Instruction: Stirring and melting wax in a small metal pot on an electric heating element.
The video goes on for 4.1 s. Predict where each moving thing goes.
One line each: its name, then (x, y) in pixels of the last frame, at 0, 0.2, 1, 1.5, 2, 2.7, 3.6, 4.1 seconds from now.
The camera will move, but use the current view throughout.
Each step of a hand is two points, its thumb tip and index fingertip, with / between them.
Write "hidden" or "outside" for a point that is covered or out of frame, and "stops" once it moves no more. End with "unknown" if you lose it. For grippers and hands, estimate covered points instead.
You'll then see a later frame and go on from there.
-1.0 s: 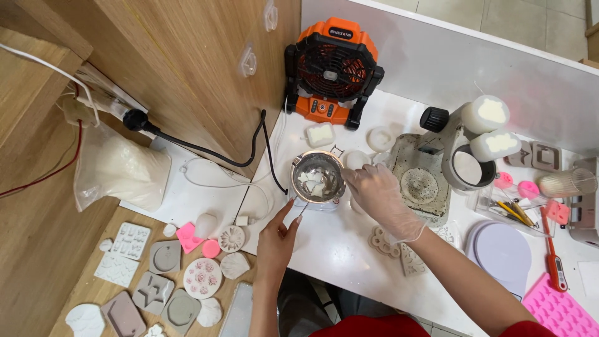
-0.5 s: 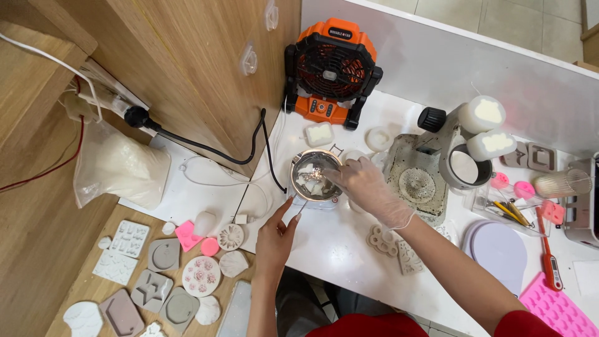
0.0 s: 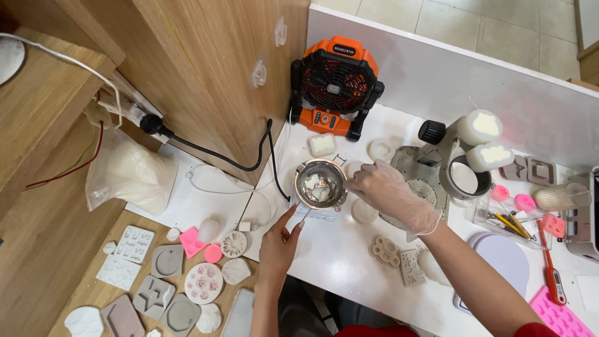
small metal stirring spoon: (337, 185) (334, 182) (335, 179) (335, 176) (328, 177) (330, 188) (344, 181) (336, 193)
left hand: (301, 225)/(295, 207) (301, 226)/(295, 207) (301, 226)/(295, 207) (300, 227)/(295, 207) (301, 227)/(296, 208) (301, 229)/(295, 209) (301, 227)/(295, 208) (295, 233)/(272, 202)
right hand: (352, 187)/(349, 186) (354, 183)/(344, 178) (357, 181)/(347, 174) (347, 174)/(343, 163) (344, 174)/(330, 166) (336, 181)/(335, 182) (350, 184)/(348, 177) (350, 199)/(343, 189)

